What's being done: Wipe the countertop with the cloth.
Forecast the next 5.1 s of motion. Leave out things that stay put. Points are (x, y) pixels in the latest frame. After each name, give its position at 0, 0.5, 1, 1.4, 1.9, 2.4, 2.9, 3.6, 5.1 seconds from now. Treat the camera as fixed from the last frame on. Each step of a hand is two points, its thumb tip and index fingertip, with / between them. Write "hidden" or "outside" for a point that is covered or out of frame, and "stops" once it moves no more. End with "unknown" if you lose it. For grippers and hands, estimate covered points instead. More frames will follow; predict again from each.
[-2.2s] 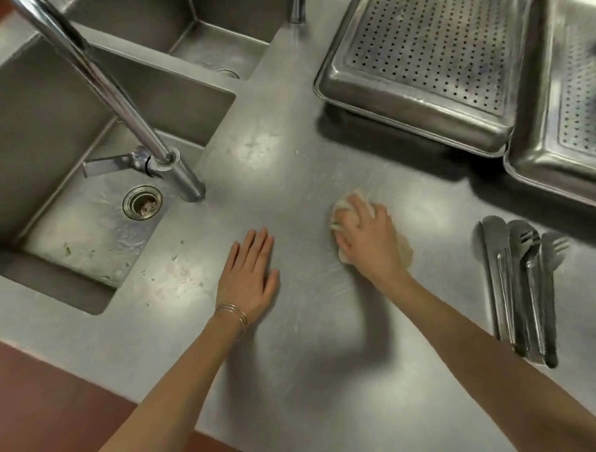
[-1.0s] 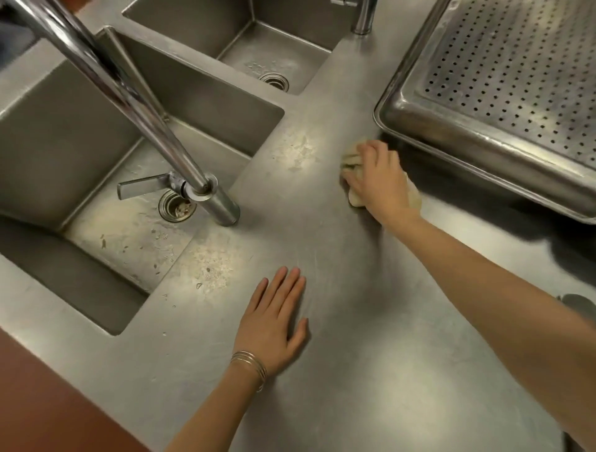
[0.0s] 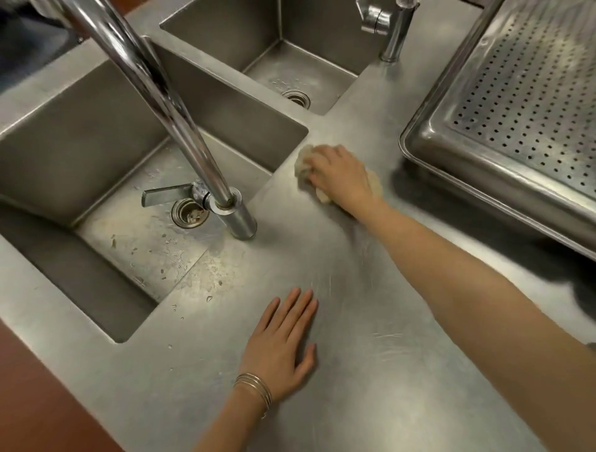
beige cloth: (333, 176) (348, 238) (293, 291) (220, 331) (152, 370) (143, 414) (95, 357) (116, 398) outside
left hand: (314, 343)/(315, 298) (313, 344)/(315, 300) (206, 433)/(207, 381) (104, 390)/(96, 348) (84, 394)/(86, 345) (84, 396)/(85, 346) outside outside/(7, 355) (194, 418)/(208, 366)
right hand: (311, 172)/(313, 162) (328, 242)/(319, 225) (261, 295)/(259, 273) (181, 332)/(186, 310) (119, 377)/(116, 358) (115, 410)/(100, 389) (51, 352)/(64, 332) (78, 393)/(82, 372) outside

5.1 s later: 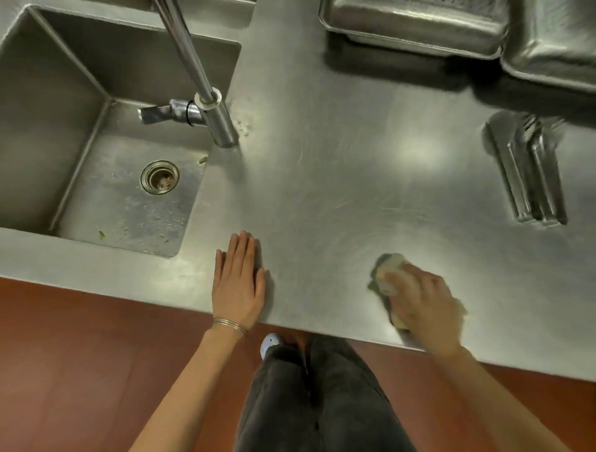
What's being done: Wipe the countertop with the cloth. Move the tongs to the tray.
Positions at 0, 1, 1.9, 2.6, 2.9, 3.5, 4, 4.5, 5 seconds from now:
beige cloth: (412, 292) (333, 288) (307, 95) (414, 101) (415, 236) (423, 230) (432, 233) stops
left hand: (260, 267)/(252, 238) (278, 272)/(263, 245) (304, 219)/(287, 193) (344, 201)/(335, 175) (346, 201)/(334, 175) (352, 229)/(342, 204) (471, 267)/(460, 231) outside/(579, 270) outside/(562, 185)
right hand: (392, 294)/(391, 273) (313, 285)/(305, 263) (281, 88)/(277, 79) (402, 83)/(409, 72) (395, 231)/(391, 213) (409, 244)/(409, 215) outside outside outside

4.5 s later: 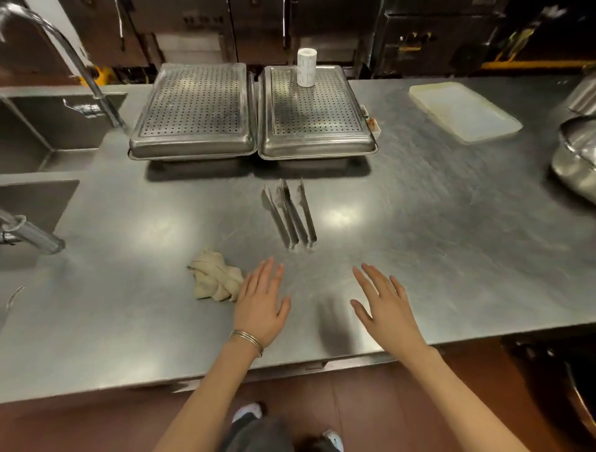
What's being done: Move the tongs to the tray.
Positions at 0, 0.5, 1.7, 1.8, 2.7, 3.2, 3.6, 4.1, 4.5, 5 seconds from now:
steel serving tongs: (281, 216) (281, 216) (279, 213) (281, 213) (469, 244) outside outside outside outside outside
steel serving tongs: (302, 214) (302, 214) (311, 204) (316, 205) (555, 279) outside outside outside outside outside
left hand: (287, 293)/(279, 268) (287, 235)/(272, 218) (284, 225)/(270, 208) (284, 226)/(272, 210) (461, 269)/(466, 240) outside outside outside outside outside
right hand: (355, 292)/(357, 272) (332, 235)/(334, 217) (313, 217)/(321, 201) (319, 220)/(325, 204) (538, 303)/(562, 285) outside outside outside outside outside

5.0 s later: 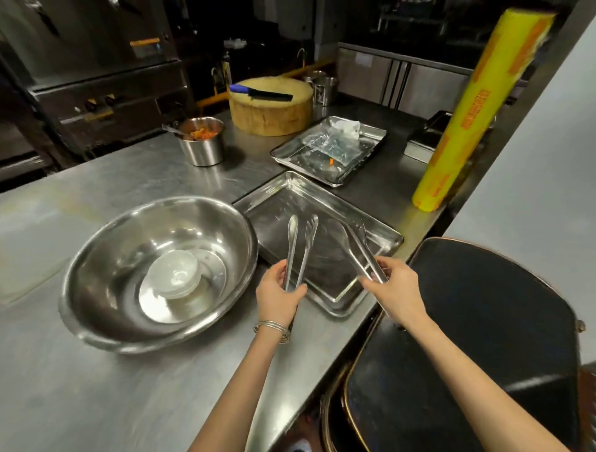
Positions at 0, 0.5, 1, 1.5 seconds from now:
steel serving tongs: (297, 261) (299, 223) (299, 236) (300, 230)
steel serving tongs: (366, 259) (333, 218) (329, 232) (331, 233)
left hand: (306, 286)/(288, 261) (309, 237)/(296, 225) (309, 247)/(296, 235) (305, 226)/(294, 215)
right hand: (359, 279)/(368, 260) (328, 232)/(338, 224) (327, 246)/(336, 234) (334, 227)/(344, 210)

